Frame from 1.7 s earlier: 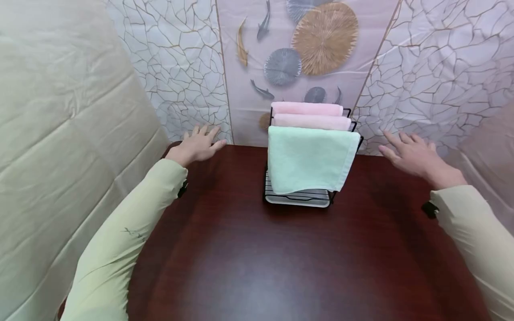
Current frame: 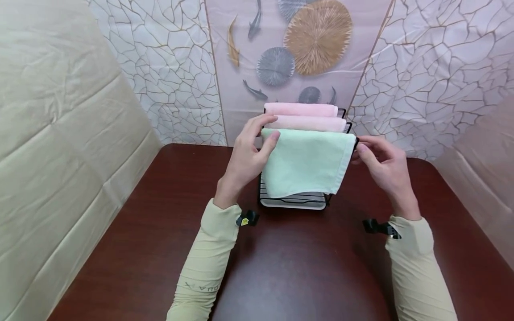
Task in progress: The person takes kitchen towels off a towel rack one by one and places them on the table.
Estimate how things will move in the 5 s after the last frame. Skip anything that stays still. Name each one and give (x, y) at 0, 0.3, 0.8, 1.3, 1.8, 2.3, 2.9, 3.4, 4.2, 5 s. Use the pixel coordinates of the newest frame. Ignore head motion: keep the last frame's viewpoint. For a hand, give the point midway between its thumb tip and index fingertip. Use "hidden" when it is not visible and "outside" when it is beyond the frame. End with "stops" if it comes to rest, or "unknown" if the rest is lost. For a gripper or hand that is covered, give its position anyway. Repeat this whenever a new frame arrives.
mint green towel: (305, 162) (305, 162) (305, 163) (304, 162) (289, 159) (298, 156) (299, 142) (298, 123) (296, 92) (221, 137)
left hand: (282, 127) (284, 130) (286, 132) (284, 131) (269, 127) (281, 119) (291, 93) (286, 71) (281, 18) (192, 72)
right hand: (361, 145) (357, 146) (356, 147) (357, 148) (353, 147) (352, 150) (352, 153) stops

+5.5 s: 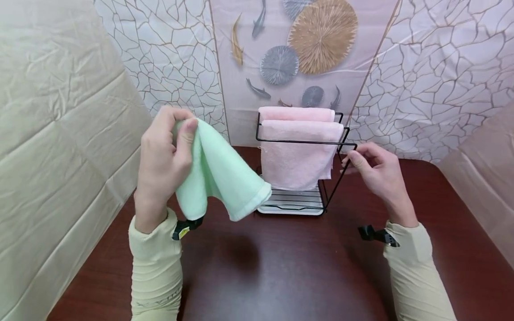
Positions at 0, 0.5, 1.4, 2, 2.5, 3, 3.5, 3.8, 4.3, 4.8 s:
mint green towel: (217, 171) (214, 160) (196, 145) (206, 168) (199, 179) (208, 179) stops
left hand: (200, 122) (205, 128) (210, 129) (205, 144) (190, 159) (199, 161) (205, 147) (218, 134) (236, 123) (268, 113)

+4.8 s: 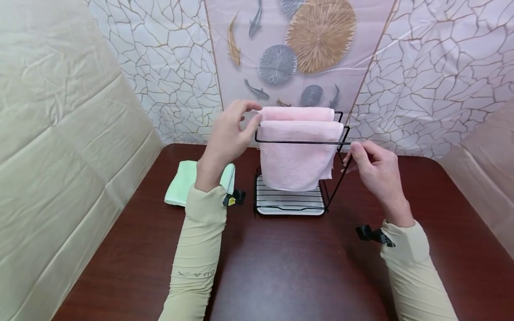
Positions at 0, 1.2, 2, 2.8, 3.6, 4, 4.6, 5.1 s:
pale peach-pink towel: (299, 155) (299, 155) (304, 146) (311, 121) (303, 101) (283, 100) (250, 116) (223, 131)
left hand: (266, 114) (305, 126) (311, 116) (312, 85) (288, 66) (264, 65) (227, 77) (190, 87)

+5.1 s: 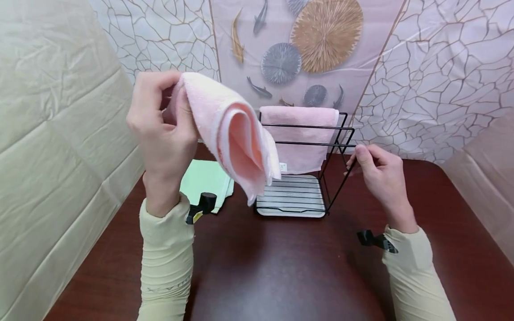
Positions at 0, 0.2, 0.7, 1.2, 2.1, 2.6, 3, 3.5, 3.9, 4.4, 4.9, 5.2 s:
pale peach-pink towel: (228, 130) (216, 133) (206, 149) hidden (133, 230) (141, 230) (149, 236) (152, 236) (162, 240) stops
left hand: (193, 83) (180, 85) (172, 107) (165, 140) (139, 197) (155, 195) (163, 207) (165, 198) (171, 178) (197, 147) (221, 131) (237, 122)

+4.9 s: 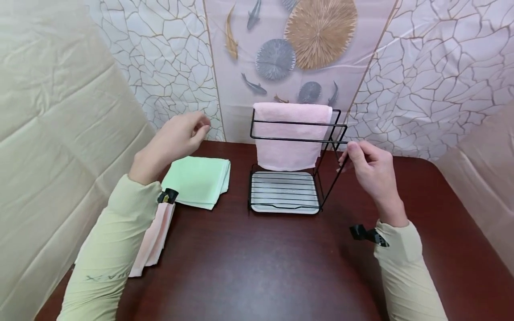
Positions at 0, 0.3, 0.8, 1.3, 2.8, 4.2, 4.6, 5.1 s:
pink towel: (291, 136) (291, 136) (291, 136) (291, 136) (291, 137) (297, 118) (302, 102) (307, 91)
left hand: (214, 128) (230, 118) (265, 103) (287, 101) (287, 113) (297, 92) (297, 76) (303, 58)

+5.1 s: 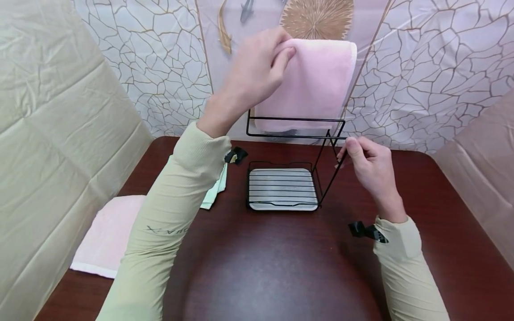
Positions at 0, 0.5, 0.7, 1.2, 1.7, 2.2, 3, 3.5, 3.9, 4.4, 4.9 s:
pink towel: (304, 86) (313, 76) (313, 86) (281, 121) (253, 164) (225, 205) (205, 232) (200, 234) (199, 234) (204, 250) (200, 239)
left hand: (298, 52) (301, 26) (295, 25) (269, 70) (242, 124) (229, 173) (214, 204) (208, 198) (208, 202) (206, 213) (202, 206)

